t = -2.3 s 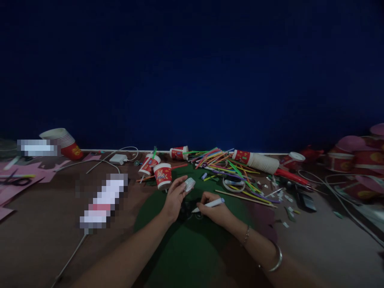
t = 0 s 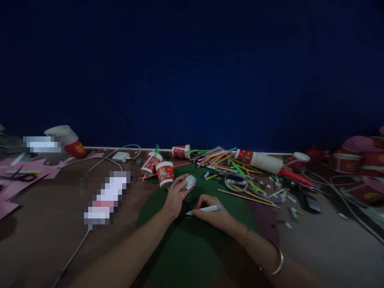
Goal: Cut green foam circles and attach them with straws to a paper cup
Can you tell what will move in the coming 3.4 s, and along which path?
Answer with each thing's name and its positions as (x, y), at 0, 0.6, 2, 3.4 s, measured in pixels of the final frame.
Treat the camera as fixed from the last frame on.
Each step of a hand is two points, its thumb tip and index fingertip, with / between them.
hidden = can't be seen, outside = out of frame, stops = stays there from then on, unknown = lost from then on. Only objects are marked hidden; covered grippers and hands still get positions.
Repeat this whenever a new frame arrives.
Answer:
white marker pen: (205, 210) (209, 204) (236, 186) (226, 192)
left hand: (186, 181)/(187, 177) (185, 180)/(187, 177) (192, 194)/(192, 177) (212, 176)/(211, 178)
right hand: (193, 212)/(199, 211) (198, 204)/(204, 205) (233, 178)/(229, 179) (222, 188)/(218, 188)

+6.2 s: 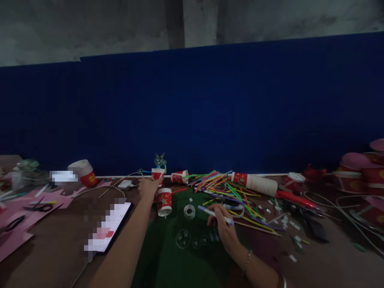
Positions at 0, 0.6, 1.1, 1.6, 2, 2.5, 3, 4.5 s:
white marker pen: (216, 215) (216, 215) (215, 214) (214, 215) (214, 215) (219, 209) (212, 202) hidden
red paper cup with green figure and blue-green straw arms: hidden (156, 173) (156, 173) (156, 173) (156, 173) (156, 173) (156, 173) (193, 192)
right hand: (216, 207)/(209, 211) (215, 206)/(210, 213) (213, 207)/(209, 215) (213, 207)/(209, 215) (213, 206)/(208, 214) (213, 207)/(211, 201) (221, 214)/(210, 206) (190, 195)/(196, 181)

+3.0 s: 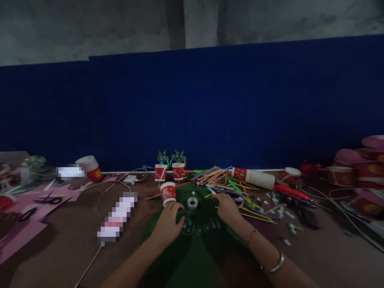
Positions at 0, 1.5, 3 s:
red paper cup with green figure and blue-green straw arms: (161, 170) (197, 184) (198, 205)
left hand: (182, 217)/(185, 211) (178, 173)/(178, 172) (188, 186)/(184, 188)
right hand: (223, 205)/(212, 198) (194, 186)/(200, 174) (197, 210)/(194, 188)

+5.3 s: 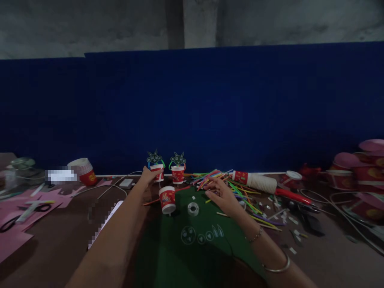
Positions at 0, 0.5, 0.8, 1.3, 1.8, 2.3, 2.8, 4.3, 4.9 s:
green foam sheet with white drawings: (199, 249) (199, 249) (199, 249) (199, 249) (199, 249) (199, 249) (199, 249) hidden (205, 263)
black-handled scissors: hidden hidden hidden hidden (230, 198) (230, 198) (230, 198) (224, 205) (234, 200)
right hand: (207, 192)/(207, 179) (207, 192)/(206, 181) (208, 192)/(206, 182) (230, 208)/(226, 208) (252, 203)/(250, 203) (216, 232)/(214, 219) (236, 197)/(230, 197) (220, 214)/(216, 200) (237, 203)/(232, 195)

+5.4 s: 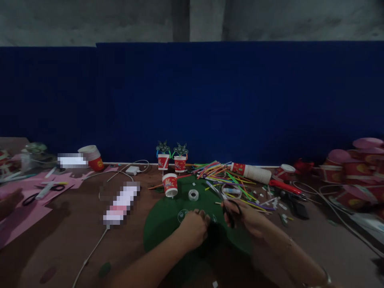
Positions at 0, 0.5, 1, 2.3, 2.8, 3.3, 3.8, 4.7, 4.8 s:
green foam sheet with white drawings: (200, 232) (200, 231) (201, 232) (198, 228) (197, 226) (198, 227) (198, 226) (207, 216) (208, 216)
black-handled scissors: (227, 207) (235, 252) (226, 242) (225, 234) (224, 233) (232, 247) (226, 244) (225, 246) (227, 242)
left hand: (205, 231)/(205, 225) (206, 226)/(204, 225) (206, 224)/(205, 224) (214, 220)/(219, 234) (211, 219)/(216, 232) (223, 256)/(224, 261) (222, 267)/(216, 272) (207, 212)/(211, 225) (208, 212)/(212, 226)
right hand: (224, 200)/(223, 208) (231, 239)/(228, 257) (224, 230)/(220, 242) (221, 226)/(221, 237) (223, 225)/(222, 236) (229, 237)/(227, 257) (223, 236)/(225, 255) (224, 241)/(219, 260) (225, 238)/(221, 260)

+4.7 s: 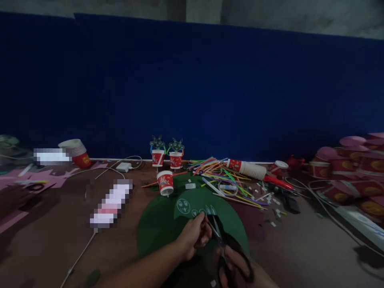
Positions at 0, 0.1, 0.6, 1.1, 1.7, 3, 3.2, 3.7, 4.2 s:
green foam sheet with white drawings: (204, 214) (205, 215) (206, 211) (204, 205) (202, 200) (186, 186) (187, 188) (189, 191) (191, 195)
black-handled scissors: (224, 246) (226, 243) (225, 229) (223, 224) (223, 223) (204, 205) (204, 206) (205, 207) (206, 209)
left hand: (204, 210)/(208, 223) (205, 211)/(209, 224) (207, 212)/(212, 233) (204, 208)/(211, 232) (200, 203)/(203, 218) (186, 191)/(182, 202) (186, 192)/(181, 203) (187, 194)/(182, 205) (183, 190)/(179, 198)
right hand: (223, 242)/(217, 261) (223, 238)/(219, 261) (223, 224)/(217, 231) (221, 223)/(218, 230) (219, 222)/(219, 226) (199, 209)/(200, 208) (200, 210)/(201, 209) (202, 209)/(201, 211) (202, 213)/(201, 213)

